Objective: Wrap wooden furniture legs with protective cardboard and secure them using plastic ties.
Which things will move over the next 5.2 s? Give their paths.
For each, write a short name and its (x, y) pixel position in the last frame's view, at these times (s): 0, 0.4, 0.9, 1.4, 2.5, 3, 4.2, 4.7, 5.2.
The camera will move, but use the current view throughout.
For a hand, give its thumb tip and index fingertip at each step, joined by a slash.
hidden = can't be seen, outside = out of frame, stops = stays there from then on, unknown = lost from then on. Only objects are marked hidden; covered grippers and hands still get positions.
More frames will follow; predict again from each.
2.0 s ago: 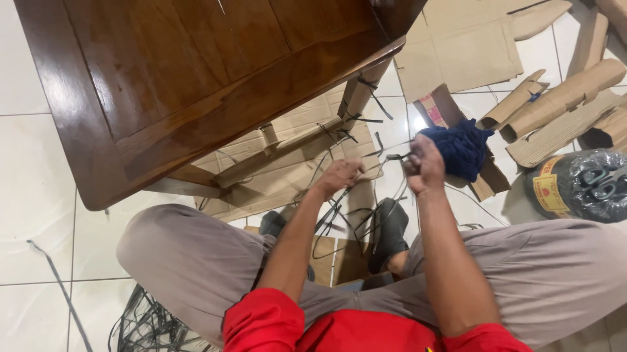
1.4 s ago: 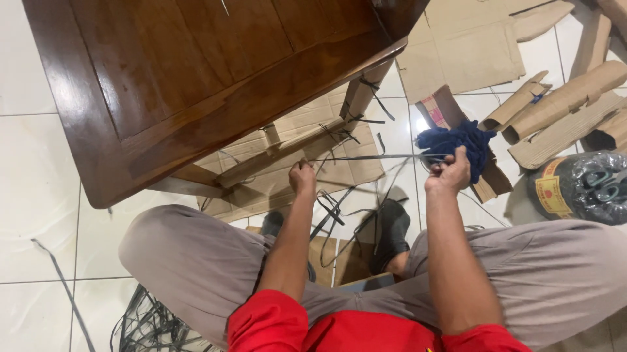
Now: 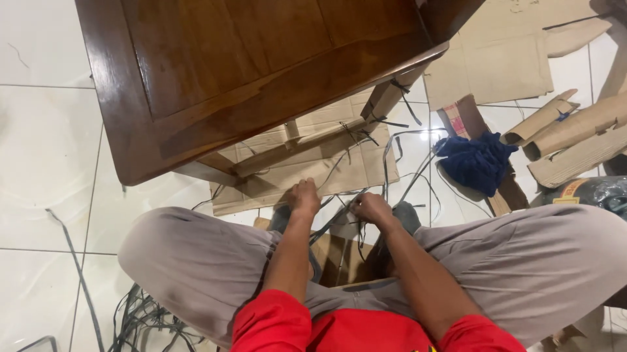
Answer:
black plastic tie: (335, 195) (345, 179) (350, 182) (315, 189) (312, 167) (310, 166) (314, 149) (325, 149) (316, 162)
left hand: (320, 197)/(312, 190) (340, 181)/(338, 178) (332, 188)/(332, 187) (311, 149)/(307, 144) (299, 158)/(310, 154) (313, 146)/(307, 153) (311, 147)/(312, 145) (310, 151)/(312, 155) (315, 148)/(312, 157)
right hand: (354, 207)/(355, 207) (352, 172)/(353, 174) (375, 161)/(375, 162) (331, 194)/(334, 198) (313, 150)/(314, 152) (306, 154)/(315, 164) (317, 132)/(320, 136) (336, 131)/(332, 142) (316, 163)/(314, 161)

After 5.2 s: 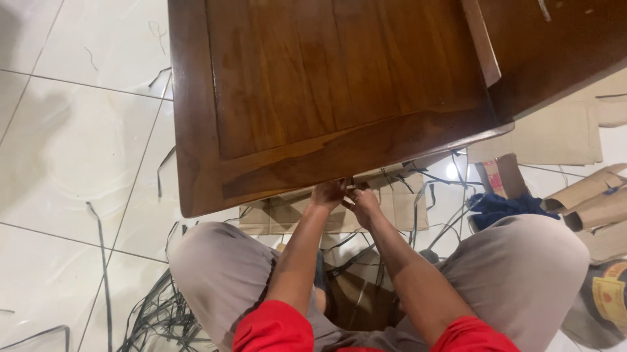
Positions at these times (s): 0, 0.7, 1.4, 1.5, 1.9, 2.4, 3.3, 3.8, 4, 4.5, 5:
black plastic tie: (349, 187) (349, 186) (350, 184) (352, 181) (351, 184) (354, 177) stops
left hand: (350, 173)/(345, 181) (350, 176)/(346, 177) (344, 174)/(340, 179) (345, 174)/(337, 180) (346, 168)/(341, 177) (357, 176)/(358, 171) (358, 179)/(354, 178) (362, 174)/(356, 176) (359, 173)/(356, 176) (363, 177)/(359, 177) (353, 164)/(345, 175)
right hand: (348, 188)/(346, 186) (350, 192)/(344, 195) (352, 194)/(349, 192) (354, 193)/(353, 195) (355, 196)/(349, 196) (357, 187)/(358, 185) (359, 180)/(357, 178) (355, 179)/(355, 178) (354, 180)/(352, 179) (359, 176)/(357, 177) (356, 185)/(357, 187)

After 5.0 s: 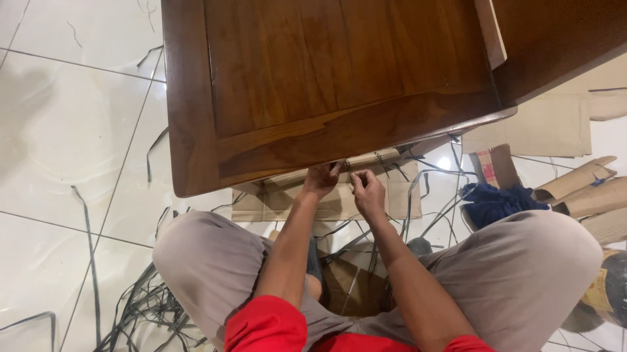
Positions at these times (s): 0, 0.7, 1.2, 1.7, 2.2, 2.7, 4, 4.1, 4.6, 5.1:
right hand: (351, 175)/(352, 177) (351, 180)/(350, 177) (345, 180)/(349, 181) (348, 182)/(347, 176) (350, 184)/(345, 183) (349, 183)/(343, 183) (350, 171)/(350, 175) (352, 171)/(351, 173) (358, 168)/(358, 163) (354, 166)/(351, 163)

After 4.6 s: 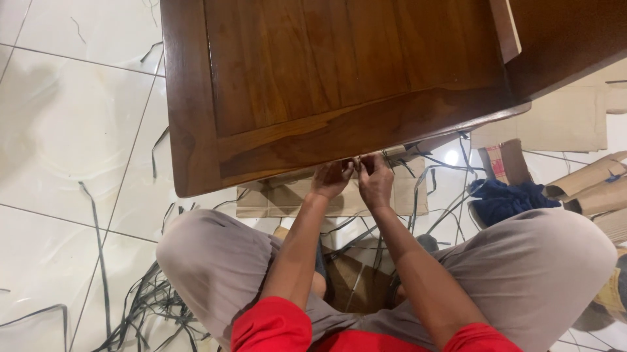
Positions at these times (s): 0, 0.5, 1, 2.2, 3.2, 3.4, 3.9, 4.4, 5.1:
black plastic tie: (355, 164) (352, 164) (352, 161) (353, 161) (352, 163) (354, 166) (371, 174) stops
left hand: (356, 159)/(350, 172) (352, 164)/(345, 175) (347, 168)/(344, 173) (350, 164)/(349, 164) (347, 163)/(343, 162) (348, 159)/(345, 156) (320, 174)/(314, 154) (297, 166)/(301, 166) (305, 172)/(301, 174)
right hand: (360, 165)/(360, 161) (356, 164)/(353, 161) (354, 166)/(353, 165) (354, 164)/(352, 163) (350, 176)/(354, 183) (347, 183)/(352, 190) (350, 193)/(353, 197) (349, 202)/(351, 205) (346, 212)/(348, 213)

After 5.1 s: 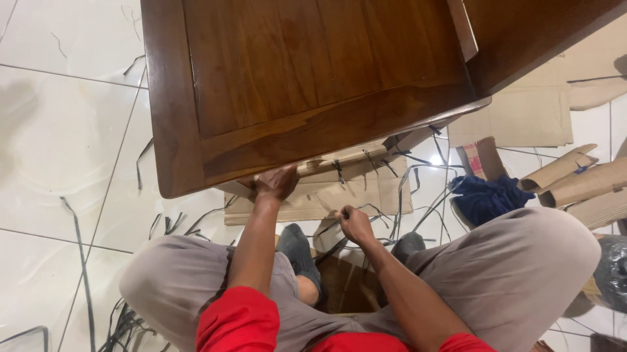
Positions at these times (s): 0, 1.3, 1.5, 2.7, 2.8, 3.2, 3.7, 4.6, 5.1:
black plastic tie: hidden hidden hidden (241, 223) (256, 223) (301, 219) (311, 206) (326, 172) (329, 194)
left hand: (296, 178)/(292, 180) (295, 180)/(288, 182) (285, 203)/(280, 201) (241, 223)/(242, 217) (252, 218)/(252, 214) (303, 224)/(302, 220) (306, 217)/(310, 215) (315, 199)/(313, 187) (311, 180)/(316, 164)
right hand: (338, 217)/(340, 218) (326, 225)/(326, 223) (322, 226)/(322, 223) (324, 217)/(321, 212) (321, 210)/(320, 205) (301, 200)/(304, 202) (316, 183)/(320, 188) (354, 175)/(349, 176) (338, 200)/(339, 204)

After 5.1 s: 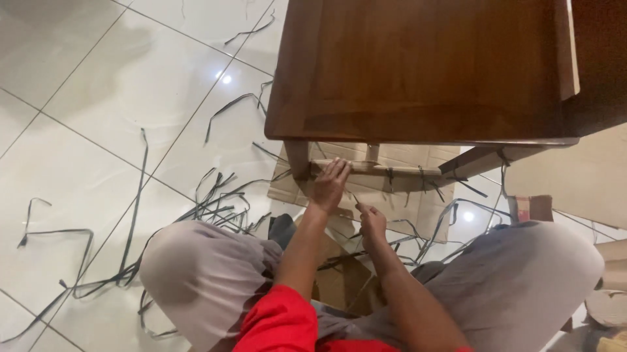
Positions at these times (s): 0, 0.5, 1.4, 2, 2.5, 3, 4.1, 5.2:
black plastic tie: (353, 195) (355, 189) (353, 190) (355, 181) (361, 177) (362, 178) (361, 192) (357, 187)
left hand: (341, 176)/(350, 163) (343, 184)/(347, 181) (355, 172)/(345, 173) (354, 175)/(347, 166) (358, 173)/(352, 176) (361, 176)/(359, 177) (333, 174)/(346, 166) (363, 173)/(358, 177)
right hand: (358, 203)/(359, 208) (359, 187)/(358, 185) (359, 178)/(357, 182) (355, 185)/(352, 187) (371, 167)/(372, 174) (380, 162)/(389, 159) (379, 183)/(371, 178) (355, 200)/(355, 213)

